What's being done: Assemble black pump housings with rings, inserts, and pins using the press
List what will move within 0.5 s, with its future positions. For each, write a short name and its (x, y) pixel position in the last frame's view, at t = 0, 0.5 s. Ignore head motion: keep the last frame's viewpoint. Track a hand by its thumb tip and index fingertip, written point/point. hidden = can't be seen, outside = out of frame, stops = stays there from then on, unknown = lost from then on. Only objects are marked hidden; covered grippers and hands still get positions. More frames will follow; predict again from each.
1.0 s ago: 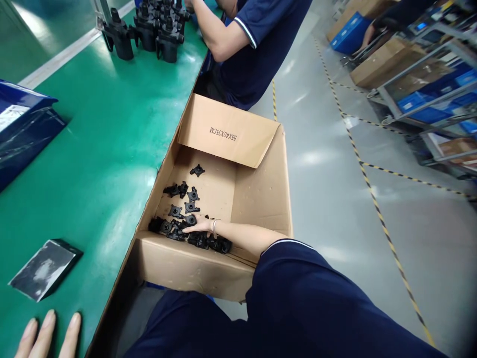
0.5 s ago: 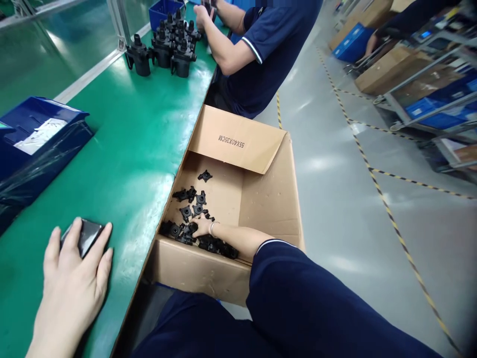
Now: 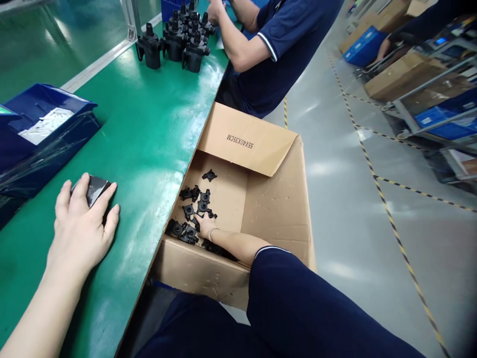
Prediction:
handful of black pump housings: (201, 229) (212, 221)
right hand: (196, 230)/(198, 223) (202, 211)/(201, 209)

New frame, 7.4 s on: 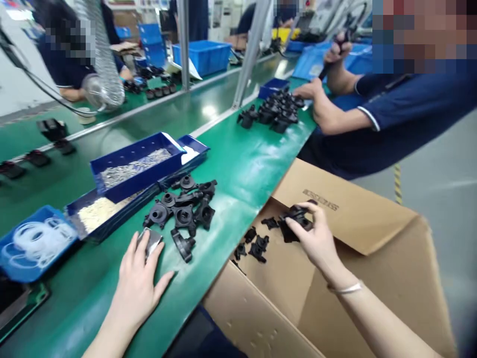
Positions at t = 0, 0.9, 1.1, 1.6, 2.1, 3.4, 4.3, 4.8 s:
black pump housing: hidden hidden (175, 245) (175, 245) (175, 245) hidden (188, 240) (146, 275)
small white pin: hidden hidden hidden hidden (170, 123) hidden (204, 241) (178, 249)
left hand: (168, 268)/(161, 244) (152, 250)/(133, 226) (99, 219)/(94, 209) (112, 215)/(108, 220) (101, 216)/(94, 218) (74, 239)/(83, 235) (190, 255)/(193, 233) (166, 277)/(151, 262)

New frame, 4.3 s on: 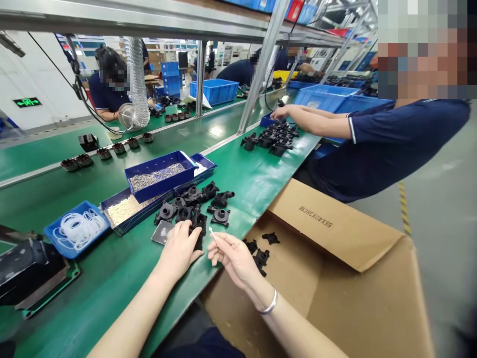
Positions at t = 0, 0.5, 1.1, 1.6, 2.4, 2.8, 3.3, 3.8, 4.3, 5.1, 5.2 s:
black pump housing: (197, 237) (162, 259) (139, 297) (135, 297) (135, 299) (135, 298) (138, 283) (132, 283) (128, 276) (157, 226) (158, 223)
small white pin: (212, 233) (191, 238) (154, 292) (140, 299) (139, 298) (141, 293) (142, 280) (141, 284) (133, 273) (123, 264) (122, 263)
left hand: (199, 249)/(202, 230) (180, 259)/(168, 248) (148, 304)/(136, 274) (141, 307)/(130, 277) (143, 307)/(130, 275) (140, 306)/(130, 273) (145, 290)/(135, 261) (135, 293)/(133, 268) (131, 288)/(131, 261) (159, 234)/(163, 213) (162, 238)/(169, 219)
right hand: (217, 238)/(210, 237) (195, 241)/(191, 243) (157, 294)/(159, 298) (148, 300)/(147, 307) (154, 300)/(145, 298) (150, 300)/(147, 295) (151, 286)/(149, 285) (150, 288)/(145, 284) (145, 280)/(139, 283) (195, 230)/(195, 240) (197, 230)/(196, 240)

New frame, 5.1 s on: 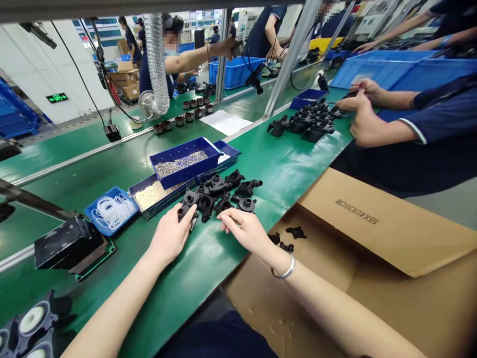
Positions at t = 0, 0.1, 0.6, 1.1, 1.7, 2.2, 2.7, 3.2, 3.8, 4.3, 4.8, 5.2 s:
black pump housing: (184, 211) (184, 209) (141, 240) (141, 253) stops
small white pin: (153, 244) (152, 243) (146, 238) (145, 253) stops
small white pin: hidden hidden hidden hidden (226, 132) (207, 247) (197, 259) (199, 257) (192, 264) (196, 268) (203, 233) (211, 229)
tiny cream ring: hidden hidden hidden hidden hidden (184, 261) (192, 263) (187, 260) (189, 263) (193, 268) (201, 231) (210, 227)
left hand: (185, 219)/(189, 199) (188, 223)/(195, 205) (136, 232)/(137, 228) (148, 203)/(149, 208) (151, 192)/(150, 202) (185, 259)/(186, 258) (191, 260)/(193, 263) (188, 256)/(191, 261) (191, 257)/(195, 266) (195, 261)/(195, 272) (200, 205)/(190, 193) (201, 199)/(194, 186)
right hand: (223, 217)/(221, 227) (224, 217)/(223, 227) (236, 170)/(230, 177) (211, 159)/(212, 155) (219, 136)/(219, 140) (208, 252)/(206, 251) (200, 254)/(203, 257) (199, 260)/(204, 264) (195, 266)/(201, 276) (198, 270)/(207, 283) (206, 237)/(208, 245) (214, 232)/(214, 239)

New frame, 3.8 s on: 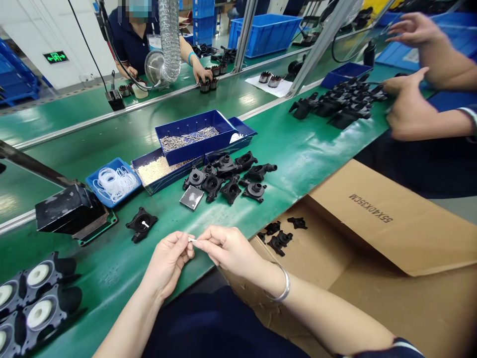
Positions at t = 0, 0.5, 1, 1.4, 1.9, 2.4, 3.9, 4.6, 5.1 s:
black pump housing: (196, 178) (196, 178) (196, 177) (198, 173) (168, 232) (166, 238) (183, 181) (172, 222) hidden
small white pin: (192, 240) (195, 244) (206, 211) (214, 207) (188, 234) (171, 240) hidden (182, 235) hidden
tiny cream ring: (189, 239) (192, 243) (204, 209) (213, 205) (187, 233) (169, 239) hidden hidden hidden
left hand: (191, 234)/(194, 242) (195, 237)/(194, 247) (204, 182)/(194, 169) (205, 177)/(199, 162) (156, 225)/(170, 214) (152, 231)/(163, 218) (194, 191)/(195, 171) (181, 222)/(183, 211) (146, 180)/(147, 175)
right hand: (195, 242)/(200, 251) (198, 246)/(206, 258) (209, 215)/(209, 223) (217, 211)/(216, 218) (193, 235)/(193, 242) (177, 242)/(178, 251) (217, 199)/(212, 201) (216, 208)/(214, 215) (235, 122)/(232, 130)

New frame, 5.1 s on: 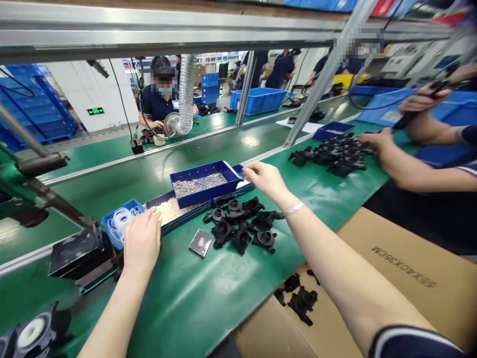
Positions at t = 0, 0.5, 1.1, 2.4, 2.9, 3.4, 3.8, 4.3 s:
small white pin: hidden hidden (249, 155) (211, 275) (195, 290) (195, 299) (201, 294) (241, 253)
left hand: (162, 222)/(163, 216) (172, 215)/(170, 217) (167, 212)/(171, 215) (189, 290)/(192, 283) (191, 289)/(193, 294) (193, 294)/(193, 293) (200, 295)/(198, 292) (231, 242)/(221, 223)
right hand: (245, 172)/(243, 178) (229, 178)/(230, 176) (244, 161)/(245, 164) (211, 277)/(209, 275) (198, 287)/(200, 291) (203, 306)/(197, 308) (206, 298)/(204, 302) (250, 261)/(250, 266)

